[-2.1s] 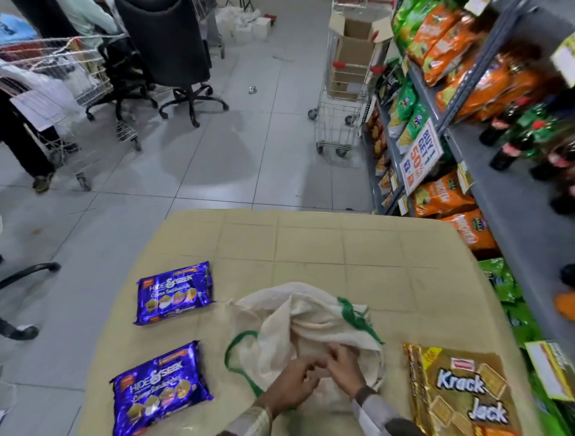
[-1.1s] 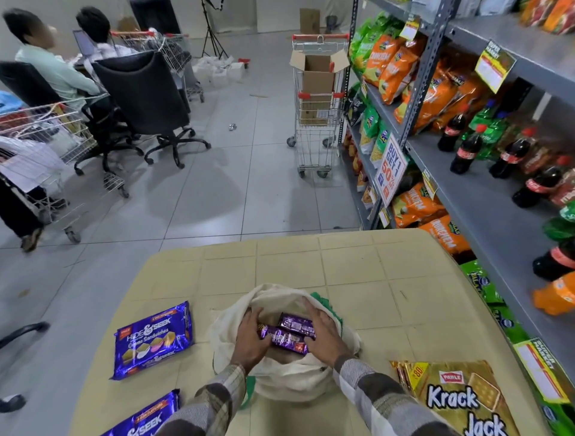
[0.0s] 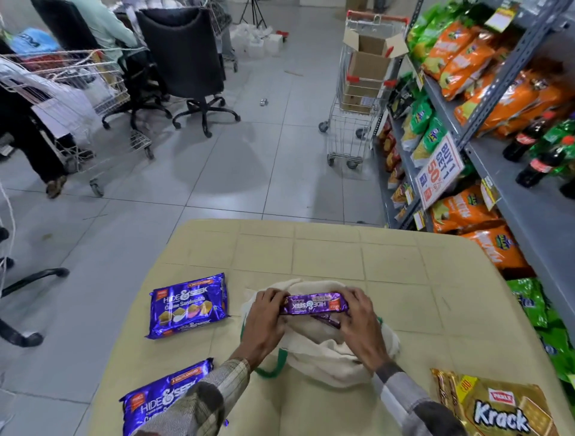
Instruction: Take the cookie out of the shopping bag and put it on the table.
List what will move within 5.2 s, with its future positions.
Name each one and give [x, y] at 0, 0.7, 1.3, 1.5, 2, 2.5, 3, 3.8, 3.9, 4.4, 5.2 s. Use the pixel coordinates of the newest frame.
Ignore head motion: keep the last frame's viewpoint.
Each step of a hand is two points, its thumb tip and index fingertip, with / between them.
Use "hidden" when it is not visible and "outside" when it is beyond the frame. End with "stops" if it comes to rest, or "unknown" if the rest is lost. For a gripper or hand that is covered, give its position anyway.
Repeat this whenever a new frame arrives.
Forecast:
small purple Hide & Seek cookie pack: [314, 304] [262, 282] [265, 430] outside outside outside outside outside outside outside hidden
small purple Hide & Seek cookie pack: [329, 320] [329, 320] [329, 320] [329, 320] [329, 320] [328, 315] [339, 323] outside outside outside hidden
large blue Hide & Seek creme sandwich pack: [166, 396] [166, 396] [166, 396] [166, 396] [166, 396] [166, 396] [166, 396] [166, 396] [166, 396] [166, 396] [177, 407]
left hand: [283, 316]/[289, 294] [289, 324]/[273, 315] outside/[244, 410] outside/[251, 420] outside/[267, 395] [298, 374]/[312, 349] [320, 363]/[302, 329] outside/[373, 434] outside outside/[365, 420] [140, 432]/outside
right hand: [337, 312]/[332, 288] [263, 308]/[268, 280] outside/[271, 417] outside/[282, 420] [317, 373]/[314, 360] [337, 325]/[334, 307] [337, 330]/[346, 306] outside/[434, 419] outside/[428, 424] outside/[436, 419] [214, 404]/[212, 390]

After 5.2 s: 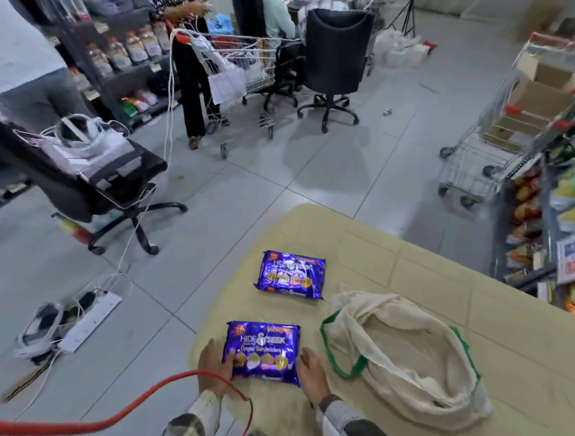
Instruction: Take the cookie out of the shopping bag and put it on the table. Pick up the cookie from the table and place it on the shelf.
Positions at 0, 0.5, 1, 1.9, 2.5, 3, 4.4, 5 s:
small purple Hide & Seek cookie pack: hidden hidden hidden [349, 425] outside outside outside outside
large blue Hide & Seek creme sandwich pack: [262, 352] [282, 311] [292, 264] stops
left hand: [233, 355]/[215, 353] [255, 310]/[255, 294] [270, 265]/[268, 259] outside/[332, 399] outside outside [389, 434]/[366, 378] [260, 268]/[252, 266]
right hand: [296, 365]/[294, 353] [295, 325]/[299, 323] [309, 269]/[313, 264] outside/[365, 425] outside outside outside [333, 284]/[338, 282]

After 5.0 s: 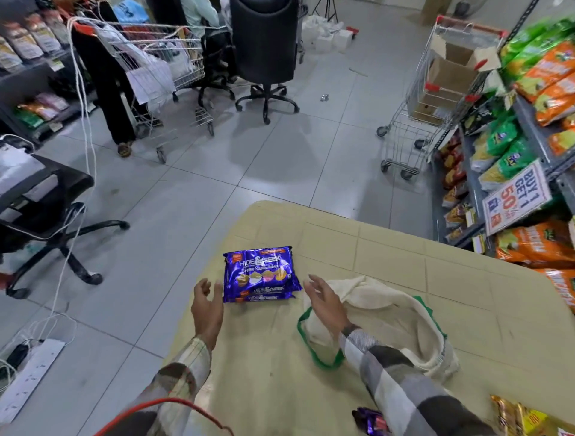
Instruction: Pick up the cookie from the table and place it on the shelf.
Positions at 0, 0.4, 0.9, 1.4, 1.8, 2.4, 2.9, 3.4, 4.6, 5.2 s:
small purple Hide & Seek cookie pack: [376, 423] [376, 423] [376, 423] [376, 423] [376, 423] hidden hidden hidden [392, 426] [452, 428]
large blue Hide & Seek creme sandwich pack: [260, 271] [257, 270] [264, 264] [408, 306] hidden hidden hidden hidden hidden hidden
large blue Hide & Seek creme sandwich pack: [264, 293] [263, 293] [265, 290] [391, 348] hidden hidden hidden hidden hidden hidden
left hand: [223, 281]/[214, 279] [235, 268]/[232, 283] [240, 261]/[246, 266] [352, 298]/[368, 308] unknown
right hand: [303, 281]/[307, 277] [282, 264]/[284, 272] [290, 268]/[284, 273] [477, 360]/[463, 357] unknown

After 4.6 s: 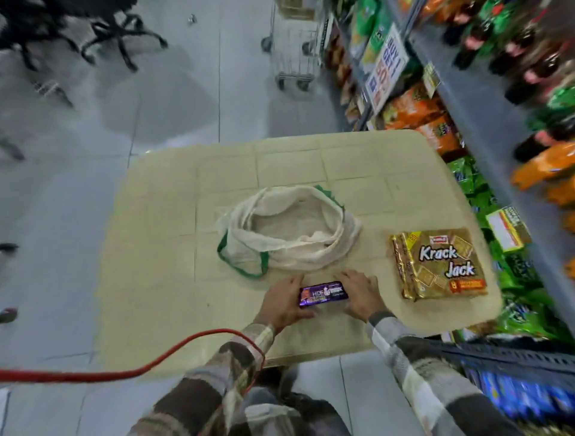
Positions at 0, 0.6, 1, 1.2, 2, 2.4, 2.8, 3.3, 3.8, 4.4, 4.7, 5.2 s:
small purple Hide & Seek cookie pack: [323, 293] [362, 271] outside outside hidden hidden hidden hidden hidden hidden hidden hidden
left hand: [315, 314]/[303, 278] [347, 270]/[352, 263] outside outside unknown
right hand: [348, 306]/[334, 275] [393, 290]/[394, 276] outside outside unknown

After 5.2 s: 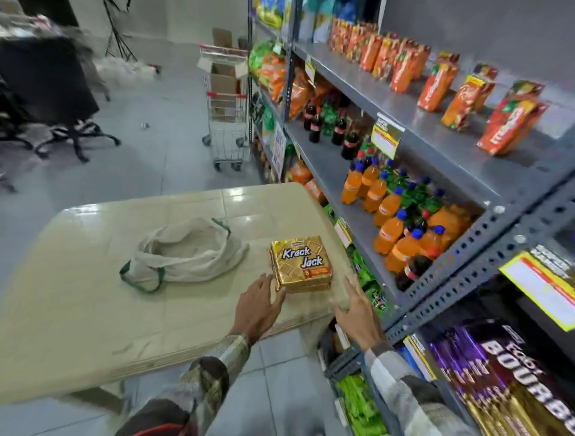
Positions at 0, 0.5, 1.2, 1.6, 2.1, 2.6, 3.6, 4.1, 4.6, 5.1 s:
gold Krack Jack biscuit packs: [301, 263] [301, 261] [298, 251] [306, 216] [438, 242] outside outside outside outside outside
left hand: [285, 287]/[272, 274] [280, 256]/[282, 265] [270, 237]/[278, 248] [275, 200]/[289, 216] [393, 174]/[419, 162] outside outside unknown
right hand: [328, 298]/[343, 275] [325, 242]/[325, 253] [319, 234]/[311, 241] [337, 212]/[323, 217] [523, 287]/[506, 267] unknown

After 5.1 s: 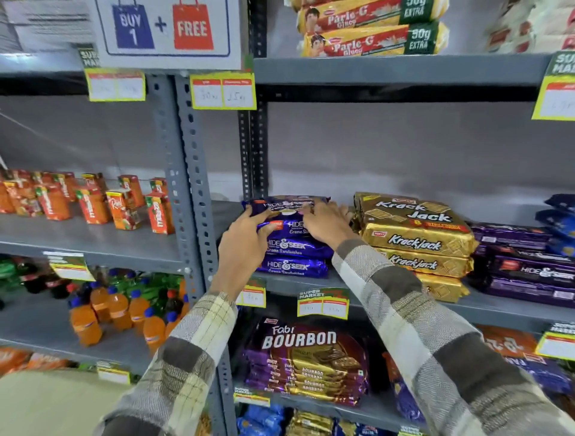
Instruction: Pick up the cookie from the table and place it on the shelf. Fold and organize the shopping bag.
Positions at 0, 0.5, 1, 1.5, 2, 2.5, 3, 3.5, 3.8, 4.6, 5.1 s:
left hand: [275, 223]/[270, 210] [256, 219]/[266, 206] [191, 219]/[172, 199] outside outside outside outside unknown
right hand: [307, 208]/[318, 210] [299, 213]/[318, 218] [212, 222]/[228, 188] outside outside outside outside outside outside outside outside

